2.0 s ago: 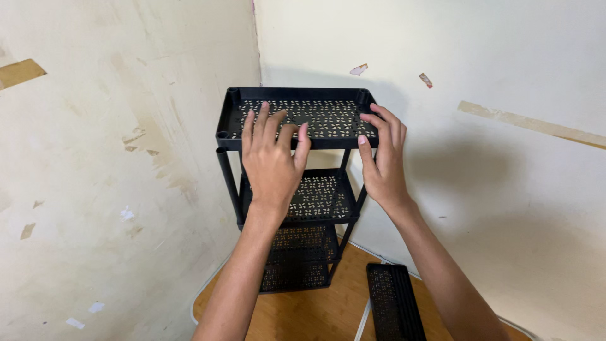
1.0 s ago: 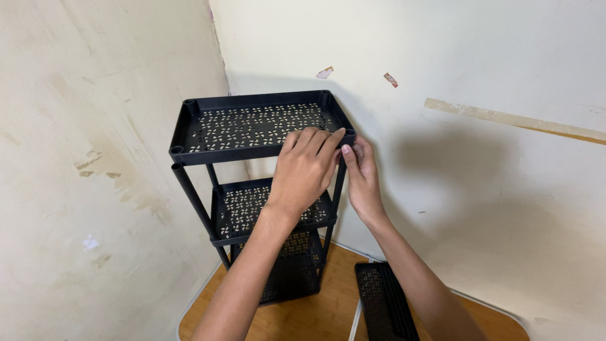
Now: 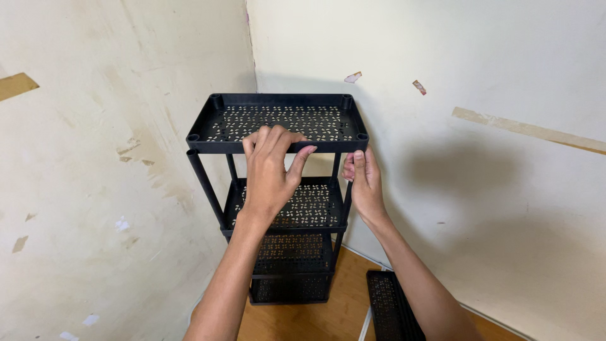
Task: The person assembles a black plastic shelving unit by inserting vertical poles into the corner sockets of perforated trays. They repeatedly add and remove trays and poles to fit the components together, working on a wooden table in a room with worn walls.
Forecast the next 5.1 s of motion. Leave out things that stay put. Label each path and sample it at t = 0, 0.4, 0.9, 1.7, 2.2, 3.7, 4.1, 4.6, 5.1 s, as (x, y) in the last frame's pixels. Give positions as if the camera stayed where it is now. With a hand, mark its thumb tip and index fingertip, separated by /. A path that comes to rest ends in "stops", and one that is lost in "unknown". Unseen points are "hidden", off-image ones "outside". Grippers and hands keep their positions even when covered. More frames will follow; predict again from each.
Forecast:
black perforated tray: (279, 121) (279, 122) (287, 121) (288, 122) (286, 123) (288, 126) (297, 127) (299, 132) (298, 136)
left hand: (316, 150)/(303, 143) (315, 149)/(305, 143) (324, 149)/(316, 142) (326, 149)/(318, 143) (324, 151)/(316, 144) (177, 98)/(189, 95) (205, 98)/(227, 103) (206, 93)/(240, 107) (213, 91)/(238, 115)
right hand: (359, 151)/(345, 155) (358, 151)/(346, 160) (358, 156)/(354, 156) (358, 155)/(354, 157) (372, 151)/(356, 165) (260, 109)/(254, 91) (234, 99)/(245, 98) (226, 97)/(242, 105) (226, 99)/(245, 111)

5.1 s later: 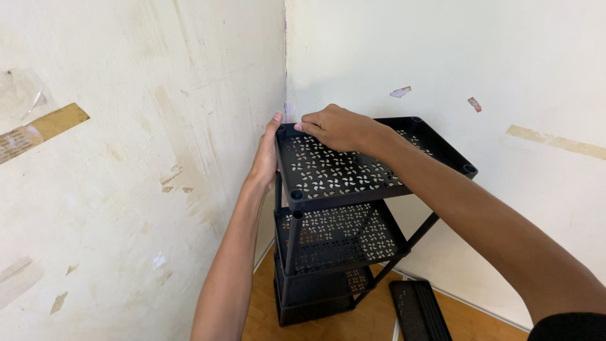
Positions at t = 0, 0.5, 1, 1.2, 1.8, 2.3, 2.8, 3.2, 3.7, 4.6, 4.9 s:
black perforated tray: (365, 161) (365, 161) (363, 163) (364, 163) (364, 164) (367, 165) (364, 159) (380, 164) (403, 168) (392, 154) (386, 160)
black shelving unit with poles: (333, 260) (333, 261) (335, 260) (337, 260) (339, 264) (342, 269) (350, 269) (362, 279) (381, 276) (394, 281) (392, 293)
left hand: (277, 115)/(297, 138) (269, 114)/(298, 132) (273, 111)/(293, 145) (272, 120)/(289, 140) (277, 114)/(274, 148) (279, 123)/(277, 143) (341, 173)/(323, 164) (315, 163)/(313, 168) (335, 155)/(330, 164) (333, 130)/(296, 119) (329, 140)/(299, 136)
right hand: (298, 125)/(311, 136) (298, 127)/(302, 131) (299, 125)/(305, 130) (299, 126)/(306, 132) (297, 126)/(306, 132) (318, 143)/(308, 120) (392, 148)/(385, 129) (423, 140)/(414, 126) (472, 152)/(445, 142) (476, 165)/(440, 147) (473, 174)/(433, 137)

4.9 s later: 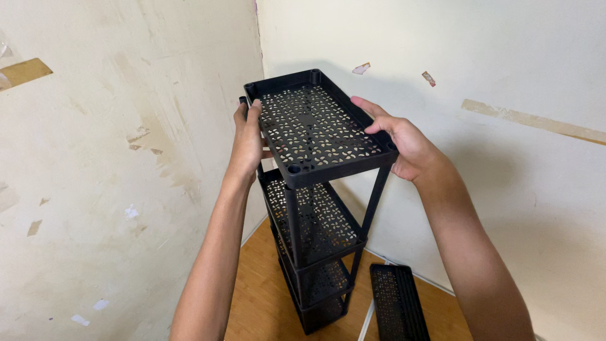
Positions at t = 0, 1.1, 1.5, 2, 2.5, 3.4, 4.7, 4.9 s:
black perforated tray: (314, 125) (322, 140) (297, 128) (286, 122) (284, 116) (326, 118) (314, 113) (315, 113)
black shelving unit with poles: (314, 242) (311, 247) (296, 232) (285, 223) (286, 221) (318, 227) stops
left hand: (256, 103)/(243, 106) (254, 91)/(248, 85) (237, 81)/(237, 77) (236, 87)/(224, 79) (253, 113)/(239, 103) (297, 152)/(285, 128) (290, 144)/(264, 117) (289, 143)/(266, 116)
right hand: (371, 128)/(348, 100) (344, 99)/(331, 110) (322, 88)/(311, 98) (305, 82)/(303, 72) (311, 107)/(319, 102) (374, 160)/(365, 140) (374, 152)/(357, 165) (372, 154)/(357, 168)

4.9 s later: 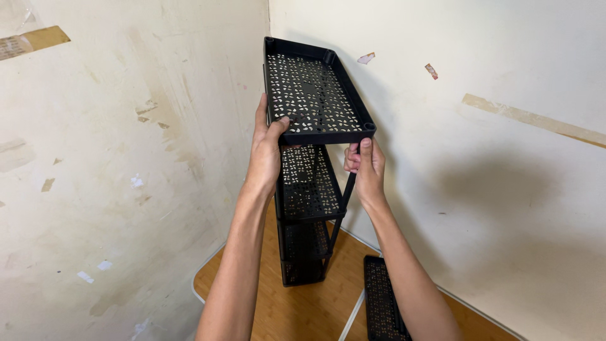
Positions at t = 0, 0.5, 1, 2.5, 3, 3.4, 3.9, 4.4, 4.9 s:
black perforated tray: (312, 93) (313, 91) (317, 93) (311, 93) (301, 95) (290, 85) (297, 82) (275, 66) (266, 72)
black shelving unit with poles: (308, 208) (309, 208) (304, 208) (303, 207) (293, 210) (279, 197) (280, 192) (283, 180) (278, 185)
left hand: (285, 120)/(265, 93) (287, 120)/(265, 91) (281, 104)/(261, 78) (270, 95)/(262, 92) (251, 110)/(259, 89) (224, 85)/(244, 76) (216, 65)/(227, 65) (238, 102)/(250, 111) (228, 111)/(237, 112)
right hand: (368, 138)/(353, 152) (372, 136)/(353, 150) (371, 144)/(349, 150) (364, 144)/(347, 155) (349, 139)/(343, 115) (300, 149)/(290, 121) (262, 133)/(267, 111) (244, 108)/(249, 89) (238, 124)/(237, 104)

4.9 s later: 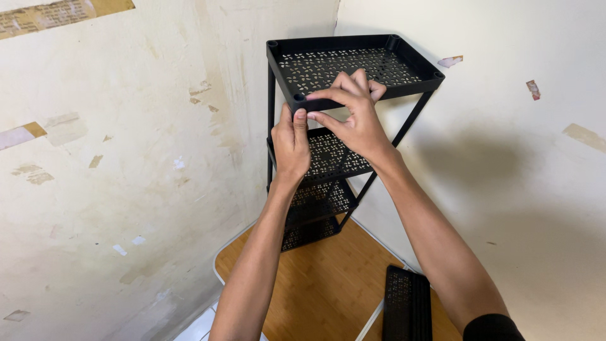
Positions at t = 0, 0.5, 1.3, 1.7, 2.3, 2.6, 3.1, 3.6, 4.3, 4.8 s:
black perforated tray: (350, 70) (350, 74) (347, 54) (369, 84) (430, 137) (449, 178) (451, 257) (466, 277) (456, 297) (446, 313)
black shelving unit with poles: (322, 185) (320, 186) (304, 185) stops
left hand: (301, 107)/(305, 107) (302, 111)/(310, 107) (253, 93)/(250, 86) (286, 75)/(266, 50) (340, 129)/(342, 107) (371, 155)/(376, 136) (410, 198)/(419, 183) (427, 226)/(434, 210) (426, 288)/(418, 250) (421, 298)/(415, 278)
right hand: (307, 122)/(310, 100) (308, 124)/(307, 102) (315, 126)/(316, 105) (336, 162)/(332, 144) (456, 139)/(485, 125) (509, 168)/(525, 151) (478, 239)/(475, 229) (500, 271)/(492, 258) (494, 310)/(489, 298) (473, 327)/(473, 315)

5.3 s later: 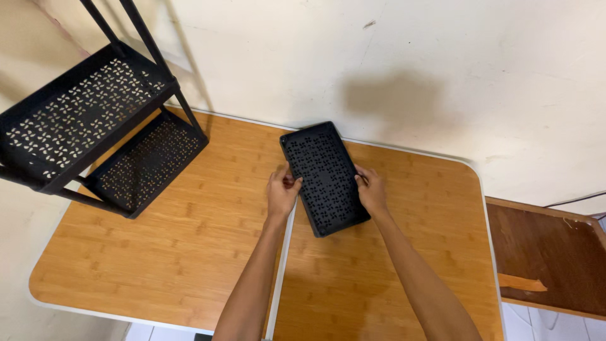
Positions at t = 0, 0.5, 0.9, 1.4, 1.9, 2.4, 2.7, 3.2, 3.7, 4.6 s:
black perforated tray: (326, 178) (322, 184) (302, 214) stops
black shelving unit with poles: (95, 118) (95, 118) (95, 118) (116, 107) (129, 116) (144, 126) (140, 135) (115, 155) (121, 132) (106, 130)
left hand: (301, 180)/(288, 162) (298, 189)/(288, 170) (228, 184)/(220, 167) outside outside outside outside unknown
right hand: (357, 176)/(354, 165) (353, 179)/(352, 167) (295, 152)/(293, 133) (165, 128)/(167, 92) (157, 130)/(155, 109) (163, 167)/(158, 154) (67, 214)/(52, 204) outside outside outside

